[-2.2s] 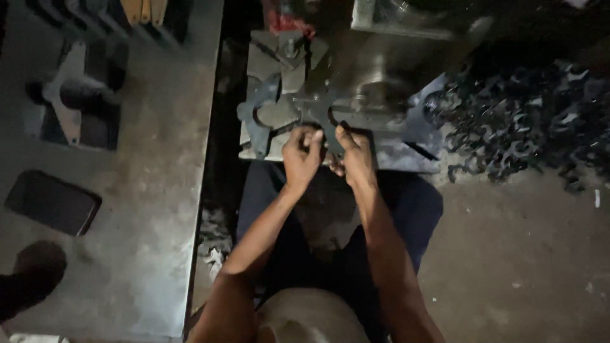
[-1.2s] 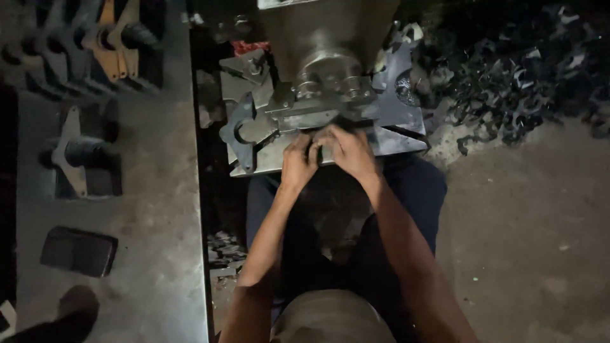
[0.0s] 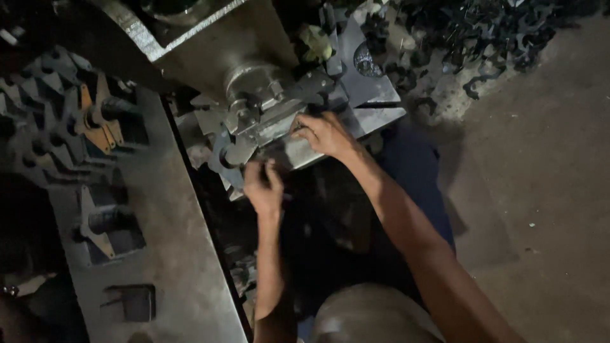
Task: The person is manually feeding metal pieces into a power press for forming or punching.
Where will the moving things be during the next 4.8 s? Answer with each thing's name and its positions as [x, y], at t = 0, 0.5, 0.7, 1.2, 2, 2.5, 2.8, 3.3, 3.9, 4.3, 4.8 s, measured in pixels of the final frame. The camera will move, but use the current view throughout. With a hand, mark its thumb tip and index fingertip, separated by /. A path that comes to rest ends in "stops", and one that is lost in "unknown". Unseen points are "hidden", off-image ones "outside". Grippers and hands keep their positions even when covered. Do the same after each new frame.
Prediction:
dark notched metal plate: [307, 95] [299, 108] [305, 100] [359, 99] hidden hidden hidden hidden hidden hidden hidden
dark notched metal plate: [218, 160] [215, 158] [218, 161] [263, 162] [292, 130] [313, 129] [313, 130] [313, 131] [303, 114] [306, 107] [304, 106]
dark notched metal plate: hidden hidden hidden [218, 174] [218, 174] [218, 174] [218, 174] [218, 174] [218, 174] [218, 174] [221, 162]
left hand: [268, 161]/[267, 160] [213, 166]/[207, 182] [218, 166]/[212, 177] [255, 167]/[251, 170] [267, 185]/[266, 184] [290, 167]/[280, 164] [296, 148]/[275, 130] [295, 149]/[291, 132] [285, 159]/[285, 157] [270, 158]/[270, 156] [217, 166]/[207, 178]
right hand: [297, 131]/[294, 127] [286, 133]/[302, 104] [295, 117]/[300, 104] [374, 89]/[363, 97] [296, 138]/[304, 147] [307, 130]/[307, 133] unknown

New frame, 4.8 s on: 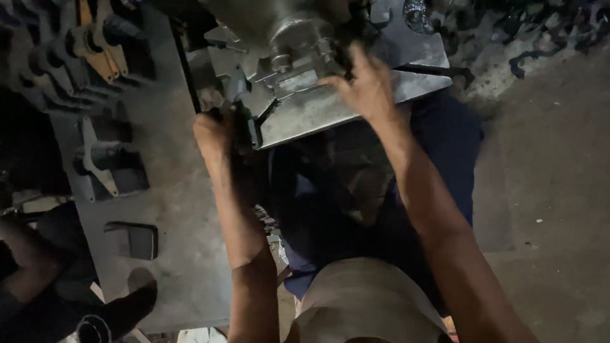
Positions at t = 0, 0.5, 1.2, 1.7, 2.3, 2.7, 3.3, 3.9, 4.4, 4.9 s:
dark notched metal plate: [351, 52] [373, 75] hidden hidden hidden hidden hidden hidden hidden hidden
dark notched metal plate: [238, 103] [236, 102] [302, 106] [309, 92] [322, 92] [351, 87] [345, 82] [338, 77] [346, 58] [352, 47]
dark notched metal plate: hidden hidden [240, 117] [240, 117] [240, 117] [240, 117] [240, 117] [240, 117] [240, 117] [242, 93]
left hand: [233, 107]/[221, 119] [217, 112]/[214, 116] [291, 115]/[287, 124] [309, 131]/[307, 132] [314, 147]/[311, 140] [323, 112]/[312, 87] [345, 120]/[336, 99] [317, 111]/[313, 111] [321, 113]/[318, 113] [265, 107]/[259, 106]
right hand: [328, 78]/[339, 50] [371, 83]/[370, 73] [321, 141]/[312, 157] [327, 107]/[329, 121] [334, 102]/[337, 114] [375, 94]/[353, 101] [341, 114]/[343, 113] [325, 101]/[316, 88] [333, 89]/[328, 87] [333, 84]/[329, 82]

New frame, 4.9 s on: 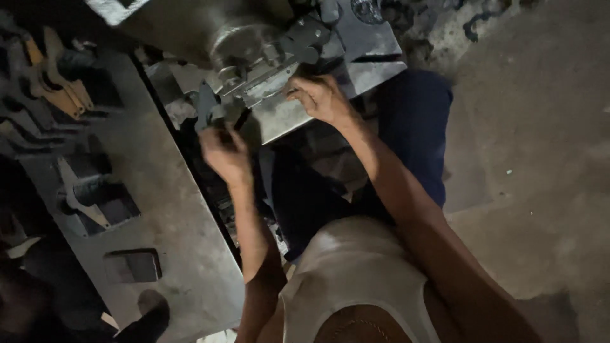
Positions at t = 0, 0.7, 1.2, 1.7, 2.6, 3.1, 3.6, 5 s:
dark notched metal plate: [305, 50] [309, 52] [343, 64] hidden hidden hidden hidden hidden
dark notched metal plate: [206, 112] [210, 109] [257, 127] [265, 96] [264, 95] [274, 91] [305, 77] [336, 97]
dark notched metal plate: hidden hidden [203, 136] [203, 136] [203, 136] [203, 136] [203, 136] [205, 122]
left hand: [230, 124]/[224, 124] [198, 126]/[202, 132] [235, 135]/[235, 143] [252, 111]/[263, 128] [267, 138]/[258, 133] [257, 100]/[250, 99] [271, 134]/[272, 131] [192, 132]/[199, 139]
right hand: [294, 89]/[290, 88] [299, 75]/[303, 65] [377, 59]/[358, 61] [286, 112]/[290, 130] [287, 99]/[279, 117] [312, 101]/[302, 101] [298, 109]/[284, 100] [336, 94]/[329, 73]

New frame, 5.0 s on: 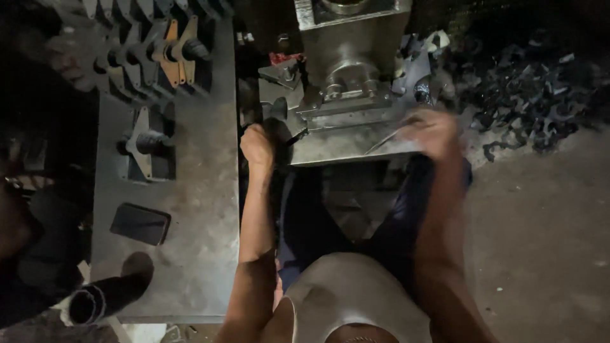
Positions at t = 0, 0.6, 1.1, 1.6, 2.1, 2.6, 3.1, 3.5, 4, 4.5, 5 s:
dark notched metal plate: [274, 122] [278, 125] [298, 135] [335, 120] [336, 121] [356, 118] [359, 117] [379, 112] [386, 102] [377, 102] [455, 98]
gray notched metal plate: hidden hidden hidden [270, 133] [270, 133] [270, 133] [270, 133] [270, 133] [271, 126] [258, 131] [265, 120]
left hand: [259, 125]/[261, 134] [264, 129]/[262, 132] [291, 131]/[281, 134] [329, 131]/[328, 136] [328, 138]/[326, 138] [341, 122]/[341, 113] [336, 132]/[338, 127] [342, 141]/[342, 137] [282, 126]/[274, 119] [264, 133]/[250, 138] [266, 127]/[260, 129]
right hand: [405, 129]/[404, 112] [351, 157]/[348, 156] [344, 167]/[337, 173] [350, 136]/[349, 148] [351, 131]/[351, 144] [374, 123]/[365, 124] [354, 143]/[349, 137] [363, 137]/[354, 125] [364, 134]/[354, 121] [353, 123]/[376, 96] [457, 102]/[447, 103]

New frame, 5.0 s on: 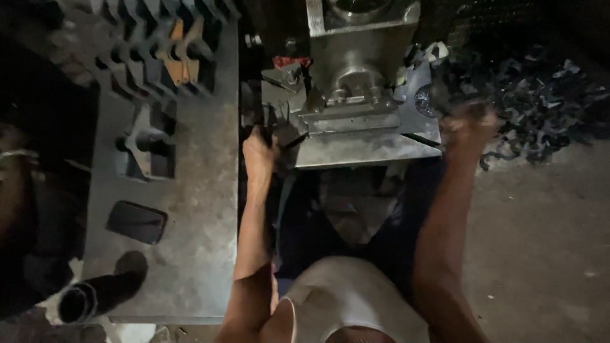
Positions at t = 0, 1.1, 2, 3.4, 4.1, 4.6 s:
gray notched metal plate: [270, 124] [333, 131] [346, 126] [377, 115] [375, 111] [412, 125]
left hand: [270, 131]/[264, 133] [332, 152]/[327, 153] [327, 128]/[329, 118] [337, 153]/[337, 149] [271, 135]/[259, 140] [266, 135]/[259, 135]
right hand: [458, 110]/[448, 112] [348, 138]/[343, 148] [367, 133]/[354, 131] [359, 143]/[357, 131] [355, 132]/[372, 108] [399, 124]/[399, 118]

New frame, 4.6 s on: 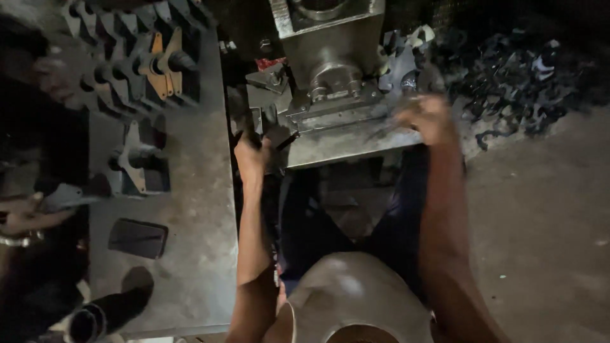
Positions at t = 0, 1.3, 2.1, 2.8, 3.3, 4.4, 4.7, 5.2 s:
gray notched metal plate: [267, 131] [338, 127] [348, 126] [369, 114] [371, 103] hidden hidden hidden
gray notched metal plate: hidden [264, 140] [264, 140] [269, 132] [267, 142] [325, 123] [329, 127] [328, 128]
left hand: [261, 137]/[254, 137] [320, 147]/[312, 137] [329, 134]/[328, 124] [290, 141]/[283, 136] [259, 140]/[257, 148] [320, 136]/[319, 145] [317, 144]/[312, 146] [314, 145]/[309, 143]
right hand: [392, 114]/[392, 108] [351, 125]/[341, 132] [346, 149]/[340, 146] [356, 133]/[349, 129] [357, 114]/[365, 105] [338, 132]/[337, 142] [338, 133]/[339, 142] [339, 125]/[333, 134]

